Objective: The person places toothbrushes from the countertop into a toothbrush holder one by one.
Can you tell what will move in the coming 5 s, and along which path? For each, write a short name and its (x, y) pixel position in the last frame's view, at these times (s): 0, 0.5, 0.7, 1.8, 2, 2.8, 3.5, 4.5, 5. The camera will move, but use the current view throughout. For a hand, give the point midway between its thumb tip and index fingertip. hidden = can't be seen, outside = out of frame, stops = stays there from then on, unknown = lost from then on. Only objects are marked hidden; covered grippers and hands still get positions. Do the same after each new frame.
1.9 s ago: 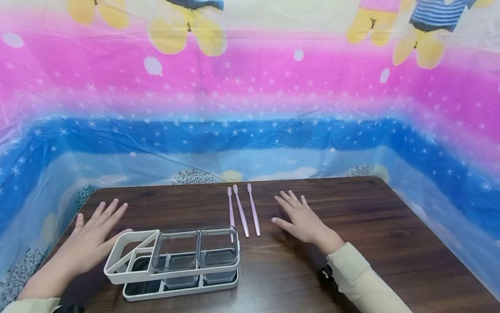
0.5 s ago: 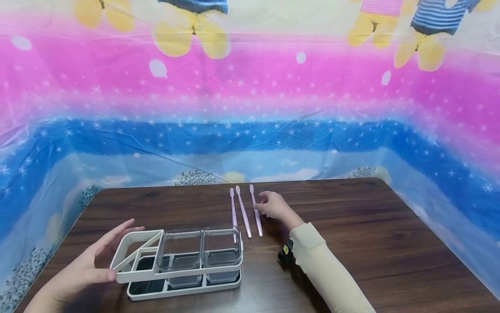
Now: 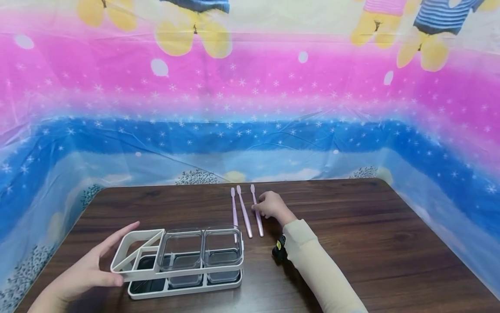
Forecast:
pink toothbrush: (257, 211) (258, 211) (259, 212) (250, 189) (247, 185) (220, 173) (170, 184) (151, 213) (148, 225)
right hand: (251, 200) (250, 206) (251, 203) (241, 179) (239, 175) (212, 162) (167, 171) (150, 205) (148, 216)

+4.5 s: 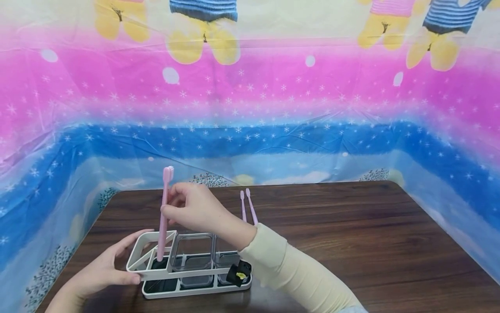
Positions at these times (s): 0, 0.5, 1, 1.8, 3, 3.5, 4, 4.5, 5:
pink toothbrush: (164, 215) (161, 226) (161, 233) (161, 240) (159, 249) stops
right hand: (163, 207) (161, 218) (161, 226) (161, 233) (157, 241) (157, 243) (156, 243) (155, 243) (163, 240)

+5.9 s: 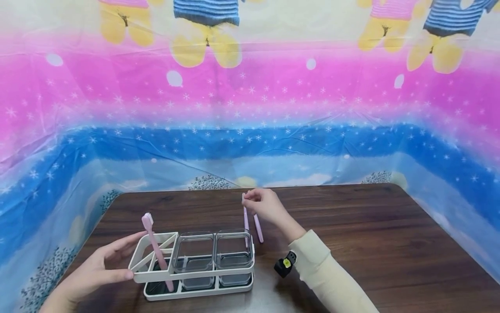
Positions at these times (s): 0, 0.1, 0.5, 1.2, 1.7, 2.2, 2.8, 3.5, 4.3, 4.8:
pink toothbrush: (256, 218) (256, 218) (256, 218) (255, 217) (258, 217) (264, 213) (257, 179) (208, 181) (176, 208) (168, 225)
left hand: (141, 247) (140, 247) (139, 236) (144, 234) (143, 236) (142, 236) stops
right hand: (239, 199) (244, 199) (249, 203) (248, 207) (252, 211) (257, 200) (253, 169) (210, 168) (181, 193) (170, 210)

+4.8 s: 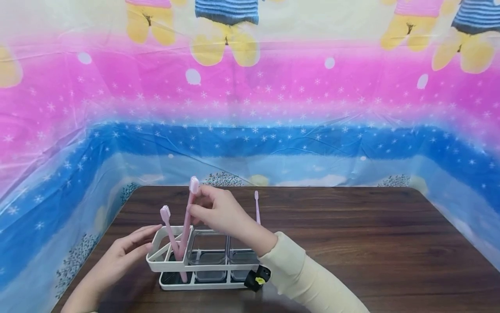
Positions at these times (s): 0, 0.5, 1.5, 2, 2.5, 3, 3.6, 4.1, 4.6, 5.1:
pink toothbrush: (188, 218) (183, 232) (182, 247) (180, 250) (178, 252) stops
right hand: (188, 204) (183, 220) (181, 235) (179, 239) (177, 242) (177, 247) (178, 246) (211, 209) (241, 193) (250, 189)

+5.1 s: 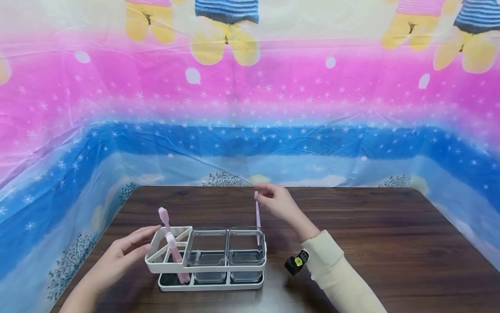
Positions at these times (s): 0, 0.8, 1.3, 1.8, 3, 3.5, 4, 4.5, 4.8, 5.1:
pink toothbrush: (258, 217) (258, 217) (258, 218) (258, 218) (260, 218) (262, 215) (260, 202) (254, 184) (244, 178) (233, 174)
right hand: (250, 190) (252, 195) (250, 202) (250, 203) (253, 208) (254, 204) (251, 188) (245, 170) (235, 164) (226, 161)

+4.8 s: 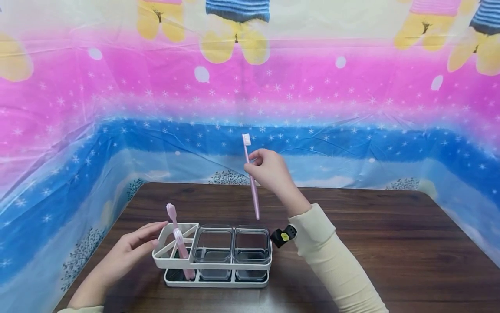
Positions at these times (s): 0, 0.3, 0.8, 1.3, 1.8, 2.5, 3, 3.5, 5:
pink toothbrush: (252, 178) (242, 174) (220, 180) (200, 192) (191, 203) (187, 223) (185, 234) (186, 239) (189, 241)
right hand: (243, 163) (234, 160) (216, 167) (198, 181) (190, 194) (185, 214) (183, 226) (183, 232) (188, 233)

